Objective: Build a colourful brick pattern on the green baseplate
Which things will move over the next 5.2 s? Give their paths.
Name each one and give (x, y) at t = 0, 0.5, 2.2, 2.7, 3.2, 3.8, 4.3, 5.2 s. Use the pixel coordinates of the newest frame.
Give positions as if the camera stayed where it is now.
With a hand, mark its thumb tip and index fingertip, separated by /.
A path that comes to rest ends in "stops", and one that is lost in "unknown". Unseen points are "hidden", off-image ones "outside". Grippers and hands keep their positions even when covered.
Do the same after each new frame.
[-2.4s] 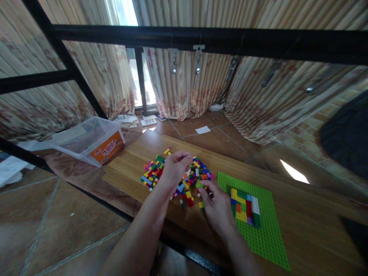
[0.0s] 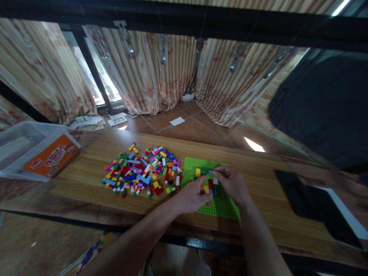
right hand: (213, 172)/(213, 172) (212, 171)/(214, 175) (208, 174)/(215, 174) (212, 172)/(215, 174) (210, 178)/(211, 175) stops

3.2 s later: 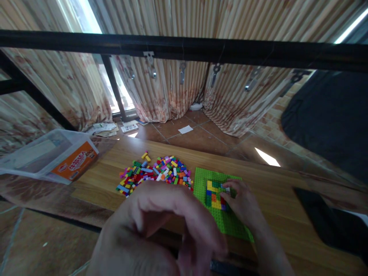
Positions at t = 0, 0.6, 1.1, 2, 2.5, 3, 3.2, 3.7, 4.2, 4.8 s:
lime green brick: hidden hidden (223, 193) hidden hidden hidden hidden (220, 183) (219, 188) (218, 192)
long red brick: (223, 200) (223, 200) (223, 200) (223, 200) (223, 204) (224, 199) (227, 197) (216, 190) (213, 188) (184, 180)
right hand: (222, 191)/(223, 188) (221, 193)/(224, 191) (223, 194)/(226, 192) (223, 193)/(219, 189) (223, 195)/(221, 193) (225, 191)/(225, 189) (227, 189)/(227, 185) (220, 186)/(219, 180) (234, 182)/(232, 177) (223, 191)/(223, 191)

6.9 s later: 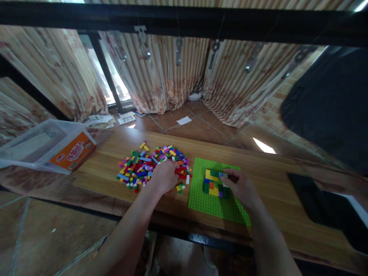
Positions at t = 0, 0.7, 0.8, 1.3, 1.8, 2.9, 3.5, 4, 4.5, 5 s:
long red brick: (185, 170) (196, 182) stops
short red brick: (168, 189) (168, 189) (168, 189) (184, 182) (200, 176) (222, 189) stops
left hand: (175, 175)/(179, 172) (170, 171)/(173, 174) (166, 167)/(169, 172) (167, 163)/(168, 167) (180, 167)/(185, 170) (218, 205)/(222, 191) (219, 206)/(222, 192) (222, 208)/(225, 200) (227, 206)/(230, 201) (229, 202)/(225, 202)
right hand: (222, 177)/(223, 172) (231, 167)/(229, 167) (219, 170)/(218, 169) (167, 192)/(164, 189) (203, 174)/(198, 176) (221, 183)/(219, 185) (222, 190)/(220, 185) stops

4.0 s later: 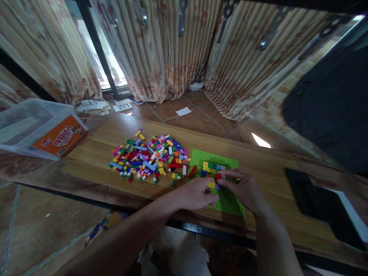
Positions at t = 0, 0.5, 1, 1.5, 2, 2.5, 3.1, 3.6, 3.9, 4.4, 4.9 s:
left hand: (217, 199)/(220, 192) (223, 198)/(225, 193) (225, 194)/(221, 194) (225, 188)/(216, 192) (226, 190)/(219, 196) (225, 191)/(218, 197) (219, 190)/(222, 187) (218, 191)/(219, 183) (219, 192)/(222, 185) (220, 196)/(223, 191) (220, 195)/(222, 192)
right hand: (219, 179)/(217, 174) (218, 181)/(217, 176) (218, 181)/(217, 176) (219, 182)/(217, 176) (220, 177)/(218, 177) (221, 177)/(216, 179) (220, 178)/(215, 182) (221, 185)/(218, 179) (220, 183)/(217, 182) stops

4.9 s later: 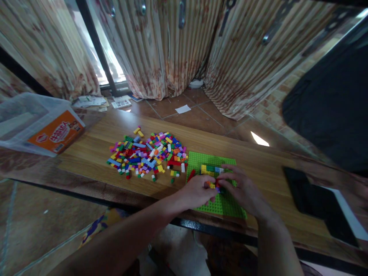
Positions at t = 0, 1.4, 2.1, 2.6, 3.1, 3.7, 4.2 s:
left hand: (218, 193)/(220, 190) (215, 193)/(219, 186) (215, 194)/(216, 178) (211, 202)/(218, 178) (210, 197)/(215, 178) stops
right hand: (220, 180)/(216, 181) (218, 184)/(216, 182) (223, 177)/(220, 175) (229, 171)/(223, 172) (229, 172)/(221, 172) (218, 173)/(217, 169) (217, 174)/(215, 169)

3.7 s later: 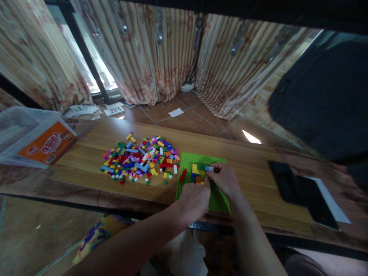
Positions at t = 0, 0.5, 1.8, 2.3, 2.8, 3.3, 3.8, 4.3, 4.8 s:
long red brick: (183, 176) (183, 176) (183, 176) (187, 166) (189, 166) (197, 168) (206, 162) stops
left hand: (203, 196)/(207, 178) (203, 195)/(207, 179) (197, 194)/(201, 180) (190, 175)/(187, 175) (186, 169)/(184, 169) (191, 169)/(191, 172) (192, 165)/(195, 164) (199, 173)/(199, 162) (199, 177)/(200, 161)
right hand: (209, 172)/(209, 168) (209, 173)/(207, 169) (207, 179)/(205, 170) (212, 169)/(211, 163) (219, 161)/(220, 159) (199, 168)/(195, 165) (210, 163)/(208, 164) (208, 164)/(207, 164) (212, 161)/(213, 159)

